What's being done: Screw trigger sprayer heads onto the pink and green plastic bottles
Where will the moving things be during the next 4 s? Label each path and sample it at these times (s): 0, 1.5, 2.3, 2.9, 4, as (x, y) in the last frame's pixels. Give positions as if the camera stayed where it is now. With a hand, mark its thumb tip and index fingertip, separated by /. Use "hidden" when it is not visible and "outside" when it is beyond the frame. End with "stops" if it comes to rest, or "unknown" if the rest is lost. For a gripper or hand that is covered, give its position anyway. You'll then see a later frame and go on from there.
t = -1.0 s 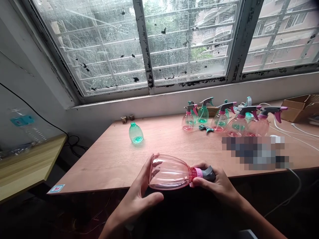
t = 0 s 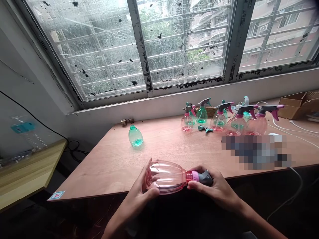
pink and grey sprayer head: (203, 177) (203, 175) (204, 189) (208, 183) (204, 178)
left hand: (158, 186)/(152, 157) (158, 184)/(154, 157) (143, 176)/(157, 168) (139, 185)/(151, 162) (148, 192)/(148, 161)
right hand: (188, 183)/(189, 178) (189, 181)/(189, 176) (190, 196)/(190, 183) (191, 188)/(191, 179) (189, 184)/(187, 180)

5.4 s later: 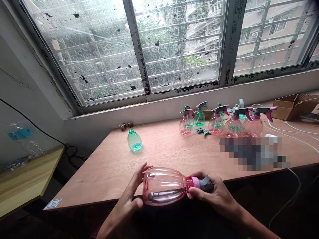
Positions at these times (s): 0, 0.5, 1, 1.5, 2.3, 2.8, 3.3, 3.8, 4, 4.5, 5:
pink and grey sprayer head: (204, 184) (205, 180) (203, 179) (203, 181) (206, 180) (205, 179) (205, 179) (203, 178) stops
left hand: (139, 201)/(148, 165) (149, 207)/(147, 165) (153, 203)/(149, 166) (149, 193)/(151, 169) (153, 201)/(150, 166) (155, 197)/(150, 164) (154, 195)/(152, 164) (156, 199)/(150, 163) (157, 204)/(148, 163) (158, 206)/(147, 163) (157, 199)/(150, 165)
right hand: (188, 190)/(187, 184) (190, 185)/(189, 181) (189, 184)/(188, 181) (188, 185)/(187, 181) (190, 186)/(190, 181) (190, 184)/(189, 180) (191, 184)/(190, 179) (190, 183)/(189, 178) (190, 183)/(189, 178) (191, 183)/(190, 179) (191, 179)/(191, 178)

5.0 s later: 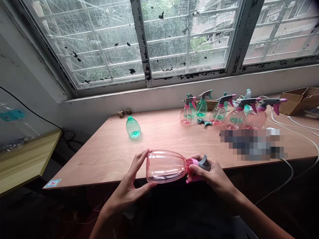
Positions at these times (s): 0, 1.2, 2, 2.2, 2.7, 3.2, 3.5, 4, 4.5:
pink and grey sprayer head: (203, 165) (204, 168) (203, 169) (202, 165) (200, 167) (199, 167) (202, 166) (201, 165) (200, 172)
left hand: (154, 184)/(148, 151) (151, 183)/(148, 153) (150, 175)/(150, 150) (153, 181)/(149, 153) (154, 183)/(149, 153) (152, 177)/(149, 152) (153, 186)/(145, 150) (153, 182)/(150, 156) (155, 184)/(148, 151)
right hand: (190, 166)/(189, 165) (189, 174)/(188, 167) (187, 174)/(186, 167) (190, 165)/(188, 167) (189, 165)/(186, 172) (186, 171)/(185, 170) (189, 167)/(189, 169) (190, 162)/(189, 167) (185, 178)/(186, 173)

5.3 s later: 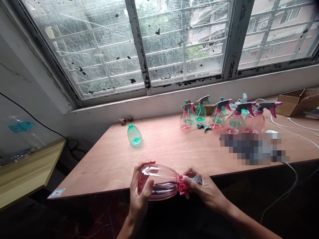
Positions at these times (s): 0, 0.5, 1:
pink plastic bottle: (160, 182) (163, 171) (163, 153)
pink and grey sprayer head: (195, 181) (195, 172) (165, 137)
left hand: (152, 176)/(150, 165) (165, 187)/(158, 160) (167, 158)/(161, 143)
right hand: (183, 178)/(183, 183) (187, 166)/(185, 169) (198, 130)/(195, 127)

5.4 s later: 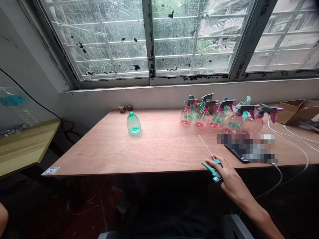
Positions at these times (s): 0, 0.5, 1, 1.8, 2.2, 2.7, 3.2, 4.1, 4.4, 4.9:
green plastic bottle: (134, 123) (134, 123) (156, 140) (161, 142) (159, 141) (166, 149) (167, 149) (169, 151) stops
green and grey sprayer head: (215, 171) (224, 149) (211, 138) (211, 138) (213, 139) (196, 144) (197, 146) stops
right hand: (227, 176)/(207, 159) (208, 154)/(204, 155) (204, 138)/(199, 140) (205, 139)/(199, 141) (205, 139)/(201, 142) (184, 148)/(185, 145) (185, 150)/(184, 148) (186, 149)/(186, 150) stops

